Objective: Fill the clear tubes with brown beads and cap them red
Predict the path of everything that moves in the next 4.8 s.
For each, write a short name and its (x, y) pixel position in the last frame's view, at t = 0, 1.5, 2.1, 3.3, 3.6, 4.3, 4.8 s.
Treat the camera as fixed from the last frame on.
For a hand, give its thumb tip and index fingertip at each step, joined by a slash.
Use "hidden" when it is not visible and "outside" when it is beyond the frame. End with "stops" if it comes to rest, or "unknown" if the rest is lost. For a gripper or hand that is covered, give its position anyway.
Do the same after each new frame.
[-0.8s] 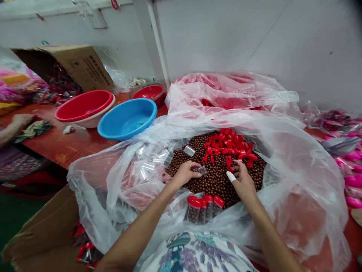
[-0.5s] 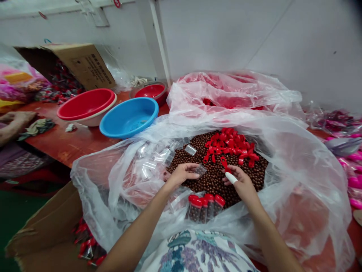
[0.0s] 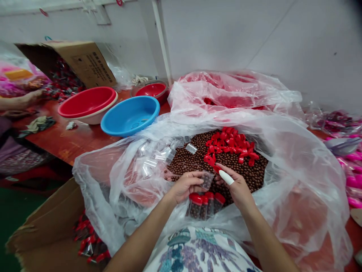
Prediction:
clear plastic tube: (206, 181) (205, 185) (204, 192) (201, 192) (201, 195) (200, 190) (202, 193)
red plastic cap: (217, 169) (211, 178) (207, 181) (204, 182) (204, 185) (202, 181) (204, 182)
left hand: (205, 182)/(210, 174) (207, 187)/(209, 178) (204, 172)/(213, 178) (198, 170)/(209, 172) (202, 173)/(208, 171) (195, 169)/(207, 168) (203, 174)/(208, 169)
right hand: (220, 174)/(216, 165) (215, 187)/(209, 174) (205, 198)/(206, 177) (228, 179)/(217, 173) (219, 190)/(204, 178) (219, 184)/(218, 171) (204, 198)/(204, 177)

